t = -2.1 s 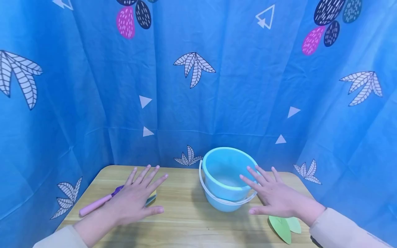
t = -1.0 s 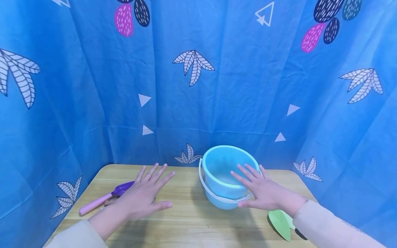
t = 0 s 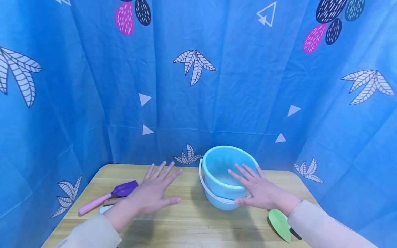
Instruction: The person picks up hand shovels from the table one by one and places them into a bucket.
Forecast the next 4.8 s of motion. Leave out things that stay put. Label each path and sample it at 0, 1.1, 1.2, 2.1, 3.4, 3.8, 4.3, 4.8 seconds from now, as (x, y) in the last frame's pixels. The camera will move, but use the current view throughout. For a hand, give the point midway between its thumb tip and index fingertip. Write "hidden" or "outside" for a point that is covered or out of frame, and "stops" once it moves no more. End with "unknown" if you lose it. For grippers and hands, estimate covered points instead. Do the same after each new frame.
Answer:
left hand: (178, 184) (197, 180) (198, 180) (213, 183) (218, 184) (217, 184) stops

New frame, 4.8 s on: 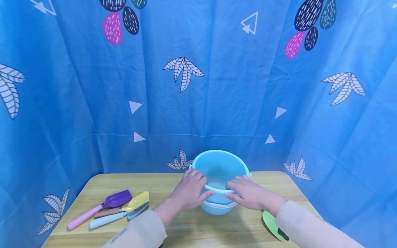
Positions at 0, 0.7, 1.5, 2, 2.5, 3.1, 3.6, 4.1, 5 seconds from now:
light blue plastic bucket: (220, 182) (216, 185) (213, 187) (210, 189) (209, 191) (207, 193) (206, 194) (205, 196) (202, 201)
left hand: (208, 189) (204, 193) (200, 197) (198, 200) (196, 203) (194, 205) (192, 209) (192, 211) (189, 219)
right hand: (224, 196) (221, 199) (218, 204) (216, 206) (214, 209) (214, 211) (212, 213) (211, 214) (209, 222)

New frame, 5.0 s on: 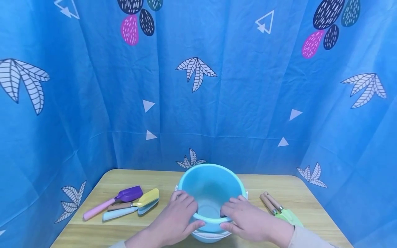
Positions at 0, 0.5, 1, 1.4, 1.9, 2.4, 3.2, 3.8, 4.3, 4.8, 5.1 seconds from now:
right hand: (218, 224) (218, 223) (218, 224) (217, 223) (217, 223) (217, 224) (220, 217) (233, 199) (253, 186) (259, 185) (260, 190)

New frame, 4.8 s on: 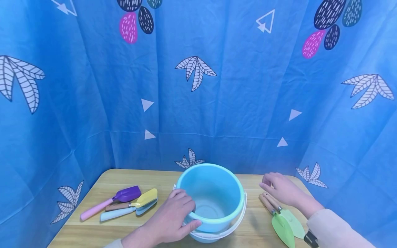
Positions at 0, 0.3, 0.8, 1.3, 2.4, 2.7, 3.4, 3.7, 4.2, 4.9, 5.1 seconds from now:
green trowel with wooden handle: (277, 220) (277, 220) (277, 220) (276, 218) (270, 217) (270, 218) (265, 214) (264, 213) (260, 207) (255, 207) (254, 204)
right hand: (259, 186) (259, 191) (258, 195) (260, 198) (255, 197) (254, 198) (253, 190) (254, 187) (258, 184) (263, 181) (265, 177)

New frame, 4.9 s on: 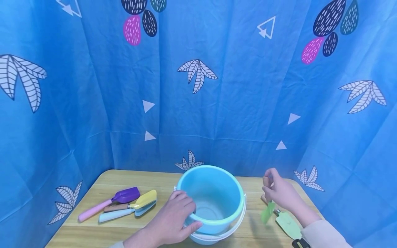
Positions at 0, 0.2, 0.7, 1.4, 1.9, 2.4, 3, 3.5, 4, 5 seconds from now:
green trowel with wooden handle: (270, 203) (271, 199) (272, 189) (272, 174) (263, 164) (250, 165) (230, 178) (222, 192) (216, 204) (211, 210)
right hand: (262, 183) (264, 179) (269, 167) (270, 150) (264, 140) (248, 141) (225, 156) (216, 170) (210, 186) (207, 203)

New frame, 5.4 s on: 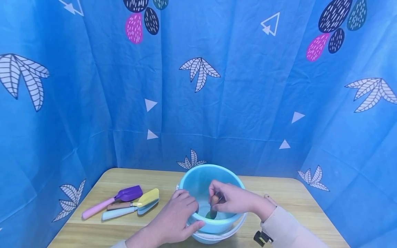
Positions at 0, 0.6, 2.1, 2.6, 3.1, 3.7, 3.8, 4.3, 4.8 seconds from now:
right hand: (211, 204) (214, 201) (220, 205) (219, 205) (216, 202) (218, 194) (219, 193) (230, 185) (240, 180)

